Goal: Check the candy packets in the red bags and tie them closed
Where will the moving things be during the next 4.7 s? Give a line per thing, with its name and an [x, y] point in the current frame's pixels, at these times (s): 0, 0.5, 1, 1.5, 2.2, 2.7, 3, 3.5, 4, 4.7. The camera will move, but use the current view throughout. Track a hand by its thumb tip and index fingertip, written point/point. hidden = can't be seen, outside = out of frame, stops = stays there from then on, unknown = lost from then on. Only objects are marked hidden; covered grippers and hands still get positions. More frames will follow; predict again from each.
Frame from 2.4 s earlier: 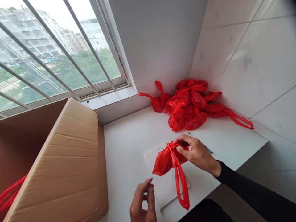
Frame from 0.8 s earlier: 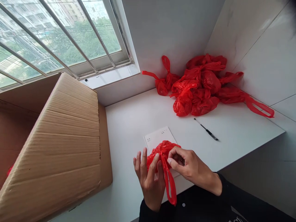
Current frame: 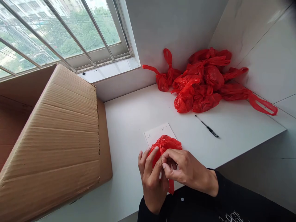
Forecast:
left hand: [161, 164]/[165, 156] [154, 158]/[153, 146] [159, 153]/[160, 147] [153, 154]/[155, 151] [152, 156]/[152, 152] [154, 154]/[152, 147] [132, 154]/[133, 154] [138, 155]/[134, 152] [166, 159]/[166, 153] [158, 169]/[163, 171]
right hand: [166, 166]/[167, 167] [166, 153]/[168, 155] [165, 151]/[165, 153] [179, 141]/[185, 148] [171, 141]/[172, 142] [172, 145]/[171, 140] [186, 132]/[186, 134] [186, 139]/[190, 142] [188, 141]/[190, 144] [166, 180]/[158, 187]

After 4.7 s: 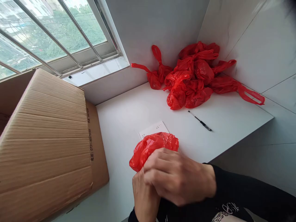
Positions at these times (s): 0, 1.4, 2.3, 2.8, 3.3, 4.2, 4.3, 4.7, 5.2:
red plastic bag of candy packets: [154, 150] [152, 158] [152, 158] [156, 159] [156, 159] [158, 156] [158, 156] [158, 158] [158, 154]
left hand: [153, 169]/[158, 171] [142, 162]/[140, 168] [143, 165]/[142, 169] [152, 160]/[151, 157] [146, 160]/[145, 160] [155, 158]/[157, 158] [154, 158]/[156, 158] [152, 157]/[152, 158] [154, 156]/[153, 158]
right hand: [157, 182]/[148, 190] [159, 156]/[153, 155] [153, 158]/[155, 158] [169, 157]/[168, 155] [170, 151]/[170, 156] [173, 154]/[169, 154] [173, 155]/[170, 153] [174, 154]/[177, 160] [171, 144]/[174, 147]

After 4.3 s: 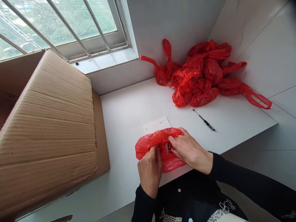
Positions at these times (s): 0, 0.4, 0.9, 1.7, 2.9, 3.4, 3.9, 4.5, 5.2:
red plastic bag of candy packets: [160, 149] [160, 150] [160, 147] [159, 147] [160, 148] [165, 157] [172, 157] [176, 156] [173, 163]
left hand: [156, 150]/[158, 150] [154, 149]/[154, 150] [157, 148]/[155, 150] [152, 149]/[145, 140] [130, 148]/[127, 147] [125, 173]/[117, 165] unknown
right hand: [175, 148]/[172, 147] [177, 148]/[178, 153] [174, 138]/[176, 142] [166, 139]/[174, 140] [189, 121]/[186, 120] [217, 112]/[205, 107] [234, 123]/[215, 138] [182, 169]/[178, 162] [192, 185]/[196, 182]

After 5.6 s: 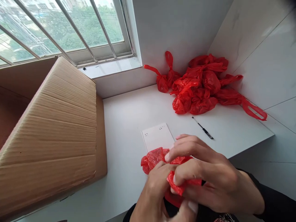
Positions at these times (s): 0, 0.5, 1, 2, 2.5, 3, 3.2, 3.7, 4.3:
red plastic bag of candy packets: [166, 171] [166, 165] [166, 162] [167, 156] [165, 155] [161, 148] [161, 147] [160, 151] [160, 151]
right hand: [179, 184]/[178, 184] [174, 158]/[169, 148] [166, 166]/[157, 141] [170, 135]/[167, 137] [170, 133]/[167, 126] [177, 127]/[173, 128] [175, 128]/[168, 127] [164, 148]/[156, 136] [162, 149]/[156, 137]

